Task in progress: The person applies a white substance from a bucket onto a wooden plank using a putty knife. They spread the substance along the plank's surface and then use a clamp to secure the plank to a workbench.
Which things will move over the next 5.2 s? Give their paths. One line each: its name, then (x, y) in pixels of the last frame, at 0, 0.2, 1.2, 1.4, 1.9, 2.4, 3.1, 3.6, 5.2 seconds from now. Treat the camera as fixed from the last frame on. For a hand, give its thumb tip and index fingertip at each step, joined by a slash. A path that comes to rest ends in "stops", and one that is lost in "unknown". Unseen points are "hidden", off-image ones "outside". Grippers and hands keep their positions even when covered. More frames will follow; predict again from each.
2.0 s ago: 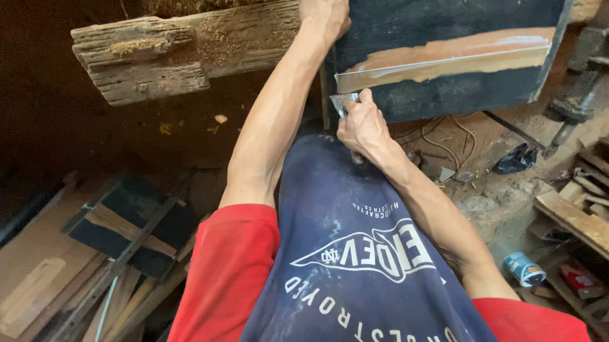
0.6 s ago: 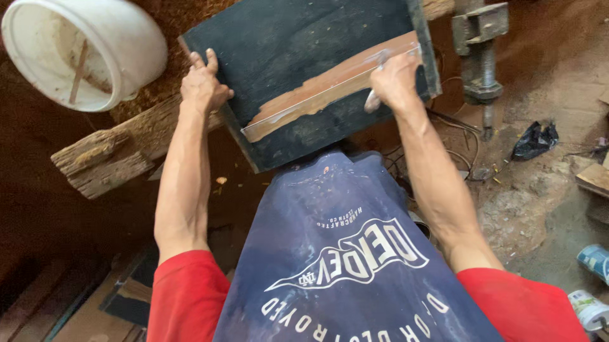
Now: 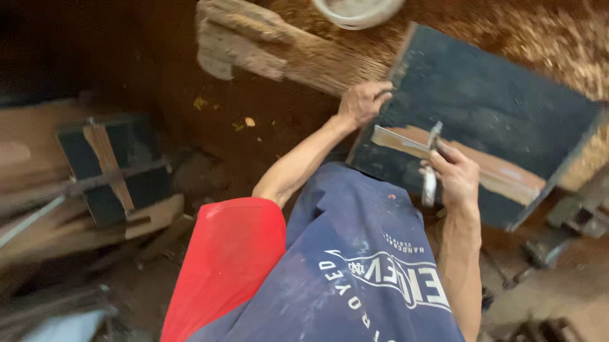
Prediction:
metal putty knife: (431, 163) (407, 149) outside stops
dark wooden panel with glued seam: (473, 128) (464, 129) (464, 129) (464, 129) (471, 119) (498, 125) outside outside (593, 78)
left hand: (387, 98)/(389, 85) (356, 105)/(357, 105) (318, 144)/(317, 142) (325, 152)/(324, 151) (333, 141)/(351, 141) (406, 156)/(405, 149) outside outside (526, 74)/(513, 61)
right hand: (430, 149)/(428, 144) (414, 138)/(410, 137) (352, 77)/(358, 76) (431, 101)/(431, 99) (517, 69)/(540, 52) (548, 48)/(544, 64) outside outside (553, 214)/(545, 209)

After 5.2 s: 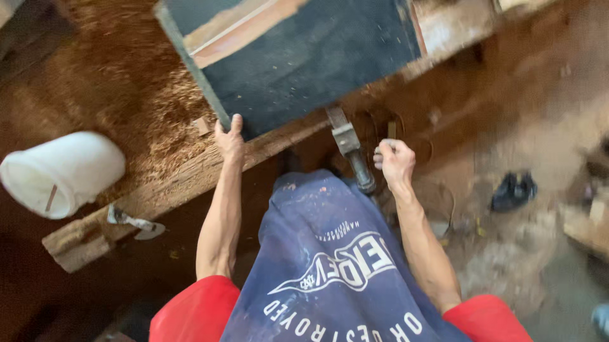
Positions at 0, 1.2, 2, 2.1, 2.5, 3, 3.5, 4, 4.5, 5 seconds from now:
dark wooden panel with glued seam: (300, 48) (263, 72) (298, 39) (301, 29) (290, 18) stops
long metal bar clamp: (345, 141) (345, 141) (345, 141) (345, 141) (345, 141) (332, 115) (318, 119) (331, 98) stops
thick tapered wood block: (455, 58) (455, 58) (455, 58) (455, 58) (455, 58) (455, 58) (455, 58) (455, 58) (455, 58) (447, 96)
left hand: (238, 116)/(232, 114) (254, 115)/(248, 116) (245, 109)/(227, 107) (257, 112)/(243, 104) (352, 132)/(323, 107) (346, 126)/(326, 114) (333, 129)/(315, 118) (445, 104)/(440, 91) (527, 12)/outside (513, 2)/outside
right hand: (383, 142)/(380, 142) (449, 134)/(448, 135) (378, 131)/(380, 129) (378, 132)/(381, 130) (371, 146)/(370, 142) (401, 171)/(396, 168) (393, 138)/(395, 145) (439, 116)/(435, 118) (454, 96)/(459, 92) (446, 108)/(451, 105)

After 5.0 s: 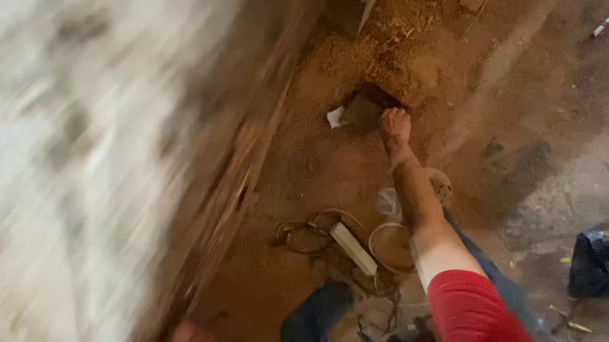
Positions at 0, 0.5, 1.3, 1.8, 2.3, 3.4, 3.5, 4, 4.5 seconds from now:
thick tapered wood block: (369, 107) (353, 260) outside (70, 340) outside outside outside outside outside
left hand: (211, 194)/(111, 230) (343, 261)/(318, 244) outside outside outside outside outside outside outside
right hand: (381, 121)/(389, 109) (359, 265)/(362, 273) outside outside outside/(161, 336) outside outside outside outside

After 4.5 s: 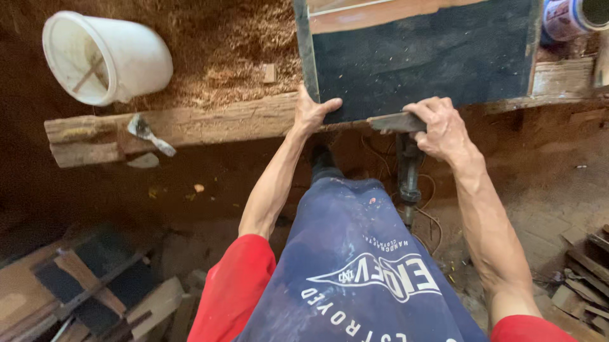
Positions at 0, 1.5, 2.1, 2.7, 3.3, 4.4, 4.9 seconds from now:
dark wooden panel with glued seam: (419, 49) (396, 70) (404, 21) outside stops
long metal bar clamp: (408, 157) (408, 157) (408, 157) (408, 157) (408, 157) (381, 155) (378, 139)
thick tapered wood block: (398, 123) (405, 126) (394, 99) stops
left hand: (338, 103)/(313, 84) (339, 103)/(306, 79) (327, 99)/(304, 82) outside outside outside outside
right hand: (420, 131)/(405, 112) (424, 145)/(425, 108) (466, 86)/(462, 91) (457, 114)/(456, 115) (442, 176)/(446, 176) (387, 231)/(380, 212) (370, 223)/(377, 220)

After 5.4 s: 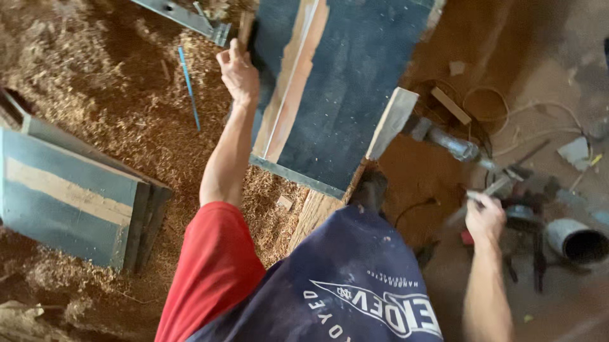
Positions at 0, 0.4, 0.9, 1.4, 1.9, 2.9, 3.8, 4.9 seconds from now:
dark wooden panel with glued seam: (328, 85) (328, 85) (328, 85) (328, 85) (328, 85) (328, 85) (328, 85) (327, 58)
long metal bar clamp: (423, 130) (425, 133) (427, 129) (426, 123) (426, 123) (415, 125) (421, 125) (209, 9)
left hand: (245, 53)/(235, 38) (250, 51)/(242, 36) (250, 52)/(241, 43) (245, 48)/(236, 47) (246, 50)/(237, 46) (245, 53)/(237, 47) (241, 58)/(234, 53) (247, 47)/(236, 42)
right hand: (469, 199)/(471, 192) (592, 169)/(592, 149) (558, 152)/(506, 155) (523, 193)/(512, 190) (563, 129)/(544, 119) (582, 175)/(583, 172) (513, 131)/(501, 125) (394, 76)/(412, 89)

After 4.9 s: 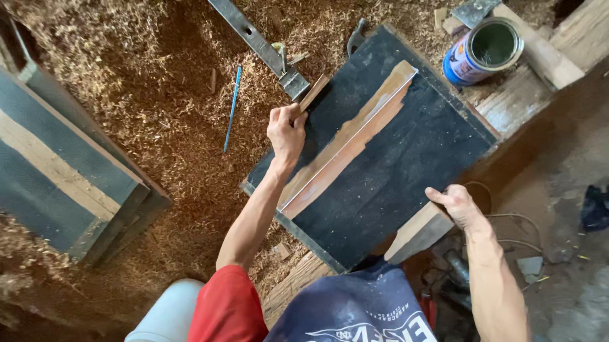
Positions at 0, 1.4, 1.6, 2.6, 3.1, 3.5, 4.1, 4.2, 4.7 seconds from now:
long metal bar clamp: (285, 76) (285, 76) (285, 76) (293, 85) (294, 83) (294, 84) (300, 83) stops
thick tapered wood block: (421, 232) (410, 240) stops
thin flat wood piece: (312, 94) (318, 94) (314, 103) (318, 106) (318, 107) (321, 106) (321, 94) stops
left hand: (302, 113)/(294, 107) (310, 117)/(294, 95) (313, 120)/(304, 96) (316, 118)/(310, 101) (316, 118)/(310, 100) (317, 117)/(311, 102) (314, 116)/(305, 95) stops
right hand: (427, 190)/(437, 205) (402, 129)/(414, 125) (294, 68)/(298, 46) (297, 71)/(298, 76) (296, 73)/(298, 73) (293, 81)/(292, 65) (446, 192)/(440, 195) (443, 191)/(436, 200) (442, 187)/(437, 199)

